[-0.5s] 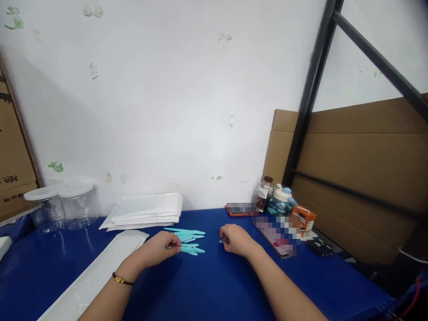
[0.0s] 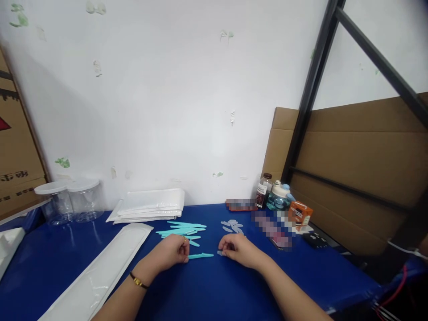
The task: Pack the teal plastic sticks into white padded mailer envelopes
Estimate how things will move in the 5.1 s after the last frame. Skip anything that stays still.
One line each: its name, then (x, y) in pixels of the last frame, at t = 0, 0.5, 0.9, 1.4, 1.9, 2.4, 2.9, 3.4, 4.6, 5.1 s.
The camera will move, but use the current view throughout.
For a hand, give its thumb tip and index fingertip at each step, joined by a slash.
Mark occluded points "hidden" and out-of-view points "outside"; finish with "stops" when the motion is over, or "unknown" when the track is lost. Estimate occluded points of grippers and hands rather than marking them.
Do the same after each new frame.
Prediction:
teal plastic stick: hidden hidden hidden (186, 241) (190, 241) (193, 239) (199, 249) (195, 256) hidden hidden
teal plastic stick: hidden hidden hidden hidden hidden hidden hidden hidden (185, 229) (192, 238)
left hand: (187, 260)/(187, 260) (190, 261)/(190, 262) (195, 263)/(195, 264) (182, 245)/(184, 245) (188, 245)/(187, 247) (191, 241)/(190, 244) (198, 250)/(197, 252) (184, 241)/(187, 238) (183, 234)/(185, 238) (187, 236)/(190, 240)
right hand: (225, 252)/(219, 252) (220, 256)/(217, 256) (217, 260)/(214, 260) (249, 235)/(244, 232) (233, 249)/(231, 246) (214, 235)/(213, 237) (208, 253)/(207, 252) (238, 229)/(237, 228) (205, 227)/(203, 229) (200, 240)/(198, 239)

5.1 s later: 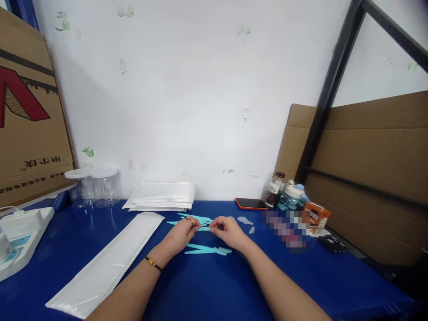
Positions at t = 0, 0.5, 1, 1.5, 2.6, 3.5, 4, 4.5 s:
teal plastic stick: (202, 229) (208, 254) stops
teal plastic stick: hidden (188, 224) (191, 229) (200, 223) hidden hidden hidden hidden
teal plastic stick: hidden hidden hidden hidden hidden (193, 233) (199, 224) (201, 226)
left hand: (198, 226)/(200, 230) (191, 228)/(195, 226) (190, 227)/(190, 228) (198, 224)/(197, 228) (200, 227)/(199, 231) (189, 232)/(188, 234) (194, 221)/(192, 229) (197, 224)/(195, 230)
right hand: (210, 231)/(208, 230) (238, 224)/(240, 225) (232, 235)/(229, 230) (219, 225)/(217, 225) (216, 229)/(214, 229) (257, 233)/(251, 230) (222, 225)/(218, 225) (218, 223)/(218, 220)

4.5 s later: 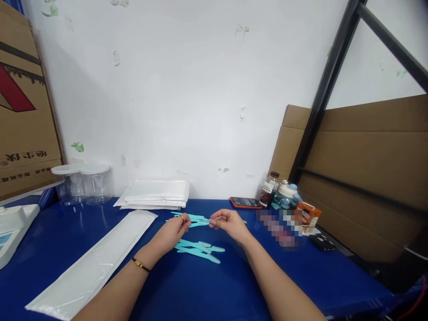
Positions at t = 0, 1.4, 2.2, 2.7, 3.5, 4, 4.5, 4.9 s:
left hand: (190, 222)/(188, 228) (193, 224)/(190, 230) (181, 226)/(184, 222) (179, 227)/(180, 227) (186, 226)/(186, 228) (189, 226)/(186, 228) (189, 230)/(191, 232) (188, 226)/(191, 223)
right hand: (212, 222)/(211, 218) (207, 226)/(207, 222) (241, 224)/(239, 224) (220, 222)/(220, 219) (211, 226)/(214, 223) (210, 227)/(213, 225) (237, 210)/(235, 209) (228, 221)/(223, 221)

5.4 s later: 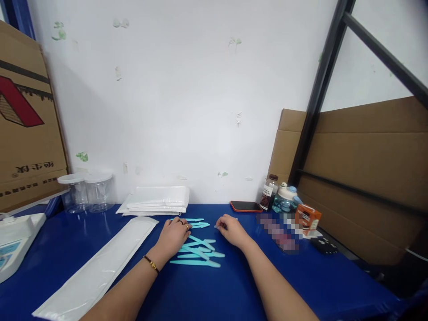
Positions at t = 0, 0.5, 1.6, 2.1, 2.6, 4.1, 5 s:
teal plastic stick: (194, 226) (195, 230) (199, 225) (199, 236) hidden hidden hidden
left hand: (189, 229)/(191, 230) (191, 226)/(190, 233) (192, 223)/(193, 228) (186, 226)/(188, 222) (185, 223)/(184, 227) (186, 224)/(189, 217) (190, 225)/(190, 227)
right hand: (222, 228)/(217, 228) (220, 225)/(217, 226) (214, 226)/(210, 224) (238, 225)/(235, 223) (221, 222)/(218, 222) (238, 221)/(229, 210) (225, 211)/(223, 210)

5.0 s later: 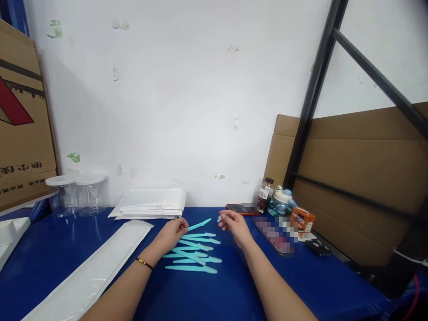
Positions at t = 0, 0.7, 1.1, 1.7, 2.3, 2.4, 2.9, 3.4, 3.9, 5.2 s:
bunch of teal plastic sticks: (194, 252) (194, 252) (198, 253) (202, 244) (204, 218) (207, 217) (224, 222) (224, 226) (234, 205) (215, 175)
white padded mailer: (96, 269) (96, 269) (96, 269) (96, 269) (96, 269) (96, 269) (96, 269) (97, 274) (139, 228) hidden
left hand: (186, 229)/(186, 232) (191, 231)/(190, 232) (193, 271)/(198, 230) (196, 252)/(199, 245) (203, 227)/(203, 221) (209, 226)/(209, 219) (226, 240)/(220, 215) (136, 252)/(126, 224) (165, 202)/(174, 191) (176, 229)/(208, 216)
right hand: (222, 215)/(220, 213) (213, 222)/(209, 221) (215, 228)/(212, 225) (217, 218)/(214, 219) (220, 220)/(220, 203) (214, 229)/(214, 206) (213, 218)/(210, 222) (216, 216)/(218, 218) (225, 191)/(222, 195) (219, 159)/(212, 168)

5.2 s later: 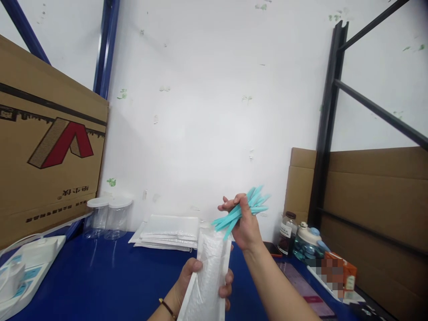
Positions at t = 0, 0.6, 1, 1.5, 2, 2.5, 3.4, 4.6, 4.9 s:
bunch of teal plastic sticks: (241, 211) (235, 219) (218, 228) (221, 239) hidden hidden hidden hidden hidden
white padded mailer: (207, 284) (202, 288) (194, 290) (195, 292) (199, 289) (200, 291) (212, 248) stops
few white padded mailers: (170, 226) (170, 226) (170, 226) (170, 226) (170, 226) (170, 226) (170, 226) (172, 230) (186, 233)
left hand: (201, 265)/(232, 253) (198, 268)/(231, 254) (194, 263)/(226, 269) (193, 258)/(227, 254) (194, 253)/(229, 259) (218, 268)/(224, 283) (202, 236)/(205, 233) (173, 229)/(179, 224) (185, 226)/(188, 208)
right hand: (244, 196)/(236, 203) (231, 208)/(227, 218) (210, 234)/(206, 229) (217, 226)/(215, 231) (219, 223)/(222, 228) (232, 261)/(223, 234) (238, 240)/(239, 239) (210, 216)/(205, 215) (220, 245)/(216, 242)

